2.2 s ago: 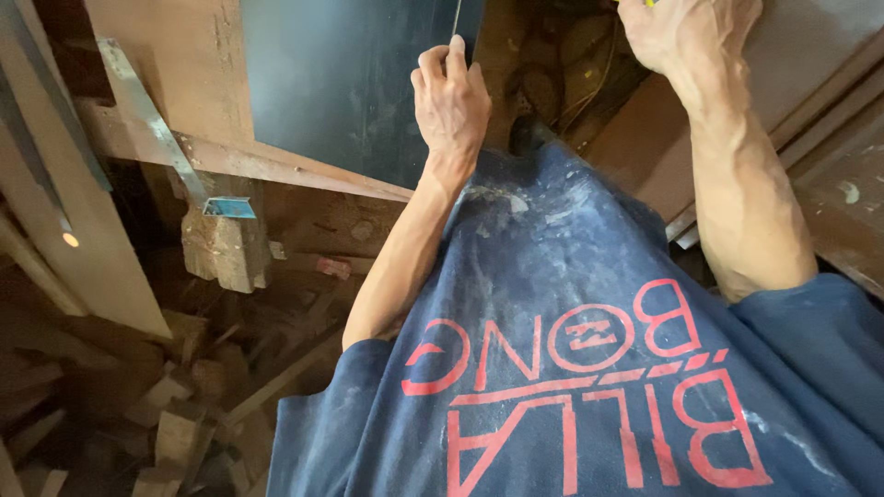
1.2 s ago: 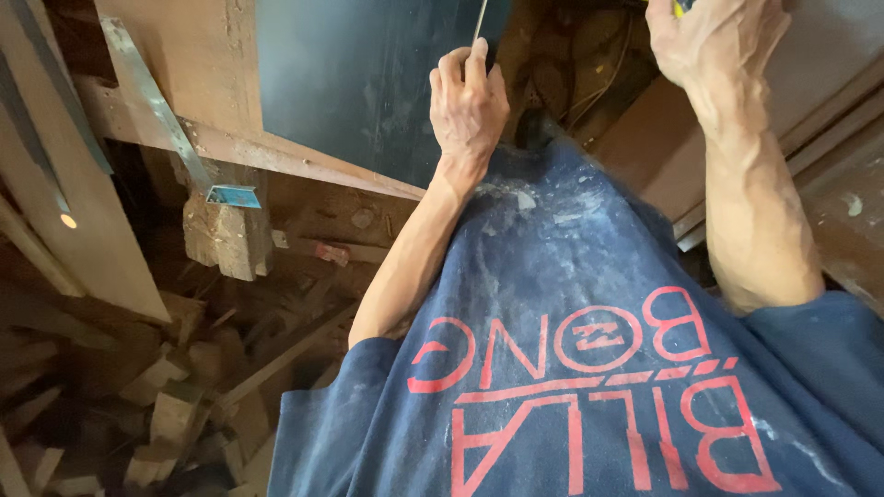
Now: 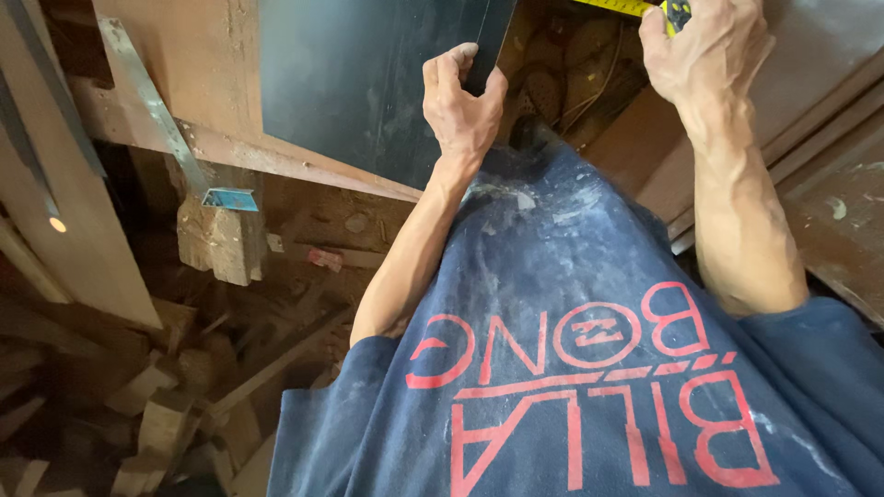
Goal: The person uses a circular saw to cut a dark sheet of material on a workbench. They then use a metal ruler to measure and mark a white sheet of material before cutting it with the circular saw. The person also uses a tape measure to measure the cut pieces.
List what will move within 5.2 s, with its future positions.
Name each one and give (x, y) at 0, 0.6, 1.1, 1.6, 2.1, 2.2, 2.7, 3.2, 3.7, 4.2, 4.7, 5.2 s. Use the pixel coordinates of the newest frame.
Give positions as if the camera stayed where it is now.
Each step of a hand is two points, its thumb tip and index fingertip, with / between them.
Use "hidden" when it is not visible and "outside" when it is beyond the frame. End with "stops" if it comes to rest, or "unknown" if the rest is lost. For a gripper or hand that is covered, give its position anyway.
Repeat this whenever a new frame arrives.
yellow and black tape measure: (675, 15) (626, 28) outside outside outside stops
long narrow dark strip: (496, 30) outside outside outside outside outside outside outside outside outside outside outside
long narrow dark strip: (55, 80) (55, 80) (55, 80) (55, 80) (55, 80) (55, 80) outside outside outside outside outside outside
left hand: (492, 68)/(470, 47) (480, 67)/(459, 48) (320, 3)/outside outside (113, 54)/(58, 17) (76, 63)/(25, 37) (105, 98)/(70, 86) (99, 82)/(79, 70) (62, 66)/(30, 44) (12, 82)/outside outside outside
right hand: (663, 21)/outside (607, 16)/(634, 6) outside outside outside outside outside outside outside outside (31, 20)/(46, 23) (27, 0)/outside

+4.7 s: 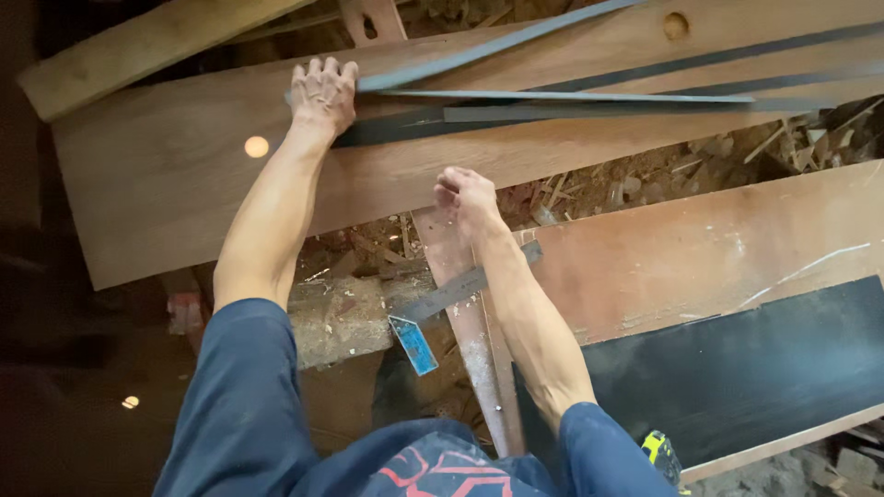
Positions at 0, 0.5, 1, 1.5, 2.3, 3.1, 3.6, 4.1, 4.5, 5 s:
long narrow dark strip: (490, 47) (409, 44) outside outside (470, 10) stops
long narrow dark strip: (532, 95) (560, 62) (560, 62) (560, 62) (560, 62) (443, 63) (531, 23) outside outside outside
left hand: (340, 95)/(347, 74) (351, 113)/(351, 99) (325, 7)/outside (298, 72)/(285, 50) (330, 114)/(327, 103) (371, 81)/(385, 52) (381, 81)/(367, 56) (391, 27)/(385, 18) (416, 69)/(416, 58) (351, 53)/(344, 11)
right hand: (450, 170)/(445, 169) (455, 155)/(455, 153) (425, 123)/(424, 126) outside (430, 33)/(427, 42) (459, 135)/(460, 128) (458, 129)/(461, 121) (464, 119)/(465, 114) (463, 18)/(454, 30) outside

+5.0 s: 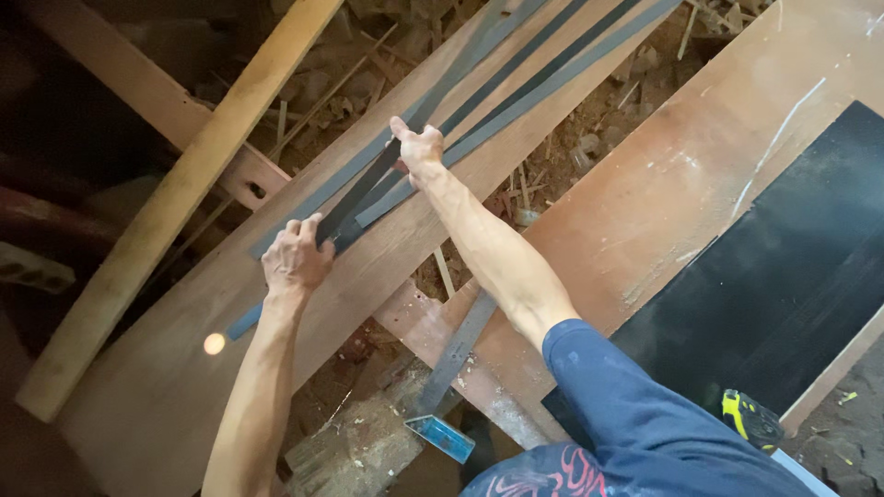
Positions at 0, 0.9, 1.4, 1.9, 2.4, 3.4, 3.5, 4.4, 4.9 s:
large dark sheet: (760, 283) (760, 283) (760, 283) (760, 283) (760, 283) outside stops
long narrow dark strip: (418, 119) (404, 74) (395, 86) (678, 381) stops
left hand: (331, 244)/(316, 213) (285, 210)/(269, 176) (276, 211)/(268, 177) (320, 238)/(303, 227) (618, 476)/(618, 459) (610, 451)/(585, 423) (608, 449)/(585, 423) (615, 447)/(591, 417) (621, 452)/(597, 423)
right hand: (392, 116)/(400, 128) (379, 91)/(382, 103) (380, 101)/(382, 108) (419, 271)/(410, 273) outside outside outside outside outside

